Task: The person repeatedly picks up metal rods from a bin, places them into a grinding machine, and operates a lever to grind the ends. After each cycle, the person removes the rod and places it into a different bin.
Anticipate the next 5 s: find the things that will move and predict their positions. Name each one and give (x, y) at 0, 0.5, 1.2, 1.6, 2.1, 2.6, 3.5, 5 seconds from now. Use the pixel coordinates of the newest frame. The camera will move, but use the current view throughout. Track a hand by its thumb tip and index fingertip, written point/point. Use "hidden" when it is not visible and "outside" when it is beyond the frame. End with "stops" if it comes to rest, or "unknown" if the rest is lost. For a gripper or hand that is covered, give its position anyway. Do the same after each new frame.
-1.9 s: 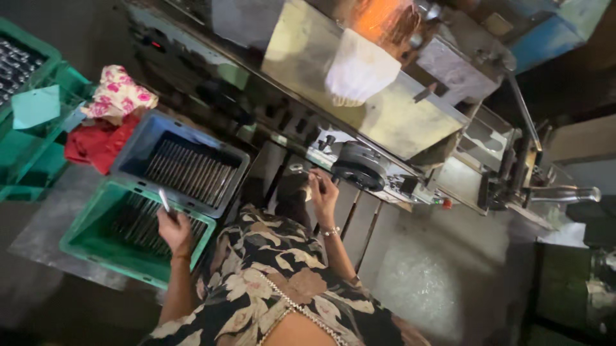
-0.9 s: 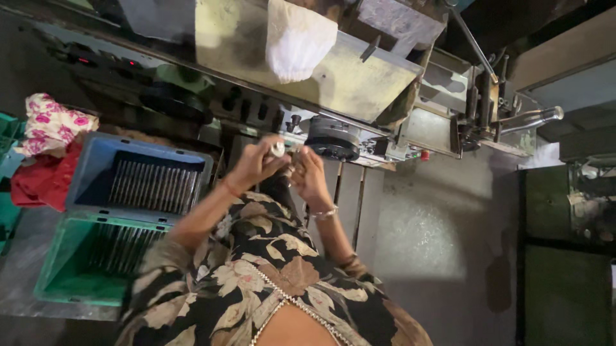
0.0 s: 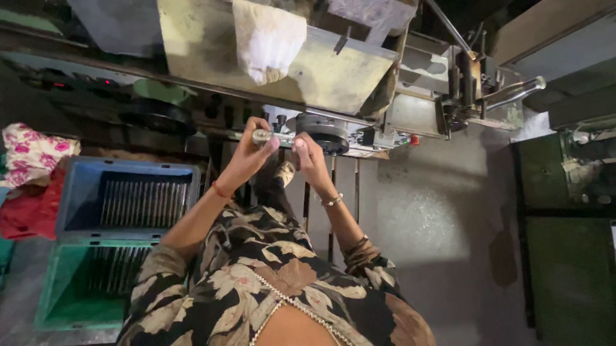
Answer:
steel rod: (260, 137) (265, 143) (272, 155) (263, 143) (273, 128) (307, 58) outside outside
small metal ring clamp: (278, 139) (284, 152) (285, 162) (279, 158) (287, 134) (315, 55) outside outside
long steel lever: (449, 27) (449, 27) (449, 27) (449, 27) (449, 27) (449, 27) (435, 34) (446, 22)
left hand: (275, 141)/(268, 135) (283, 145)/(279, 143) (291, 157)/(282, 152) (280, 147)/(277, 147) (288, 130)/(284, 134) (316, 67)/(315, 65) outside outside
right hand: (298, 141)/(295, 150) (282, 160)/(296, 150) (293, 173)/(304, 161) (281, 178)/(290, 172) (298, 160)/(307, 159) (328, 91)/(341, 97) (465, 60)/(460, 77) (391, 145)/(382, 151)

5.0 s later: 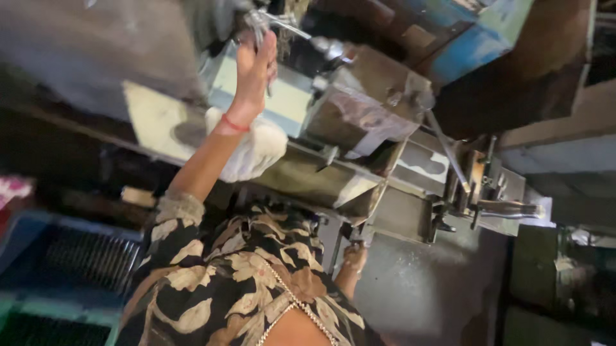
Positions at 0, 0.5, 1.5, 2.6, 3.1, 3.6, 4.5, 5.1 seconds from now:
steel rod: (263, 60) (125, 208) (38, 295) (41, 320) stops
steel rod: hidden hidden hidden hidden hidden hidden (34, 314) (186, 238)
small metal ring clamp: (255, 25) (152, 186) (69, 266) (240, 247) (232, 249) (228, 249) (215, 245) (201, 241)
left hand: (269, 39)/(267, 50) (166, 180)/(148, 185) (64, 257)/(68, 262) (96, 296)/(106, 300) (124, 320)/(120, 325) (129, 309)/(122, 313) (71, 308)/(64, 307) (195, 246)/(196, 226)
right hand: (371, 235)/(361, 239) (297, 209)/(303, 206) (96, 245)/(89, 247) (244, 241)/(241, 237) (243, 253)/(240, 246) (244, 259)/(243, 252) (229, 252)/(227, 246) (219, 249)/(217, 241)

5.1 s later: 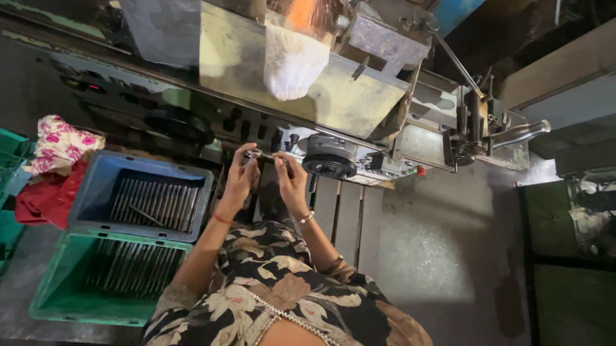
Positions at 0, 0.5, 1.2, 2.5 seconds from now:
steel rod: (247, 157) (263, 183) (253, 169) (261, 168)
small metal ring clamp: (262, 155) (271, 179) (267, 172) (275, 177)
left hand: (256, 163)/(254, 148) (273, 187)/(268, 174) (275, 171)/(267, 168) (279, 171)/(273, 175)
right hand: (278, 160)/(275, 155) (283, 170)/(279, 182) (280, 178)/(279, 174) (288, 187)/(297, 203)

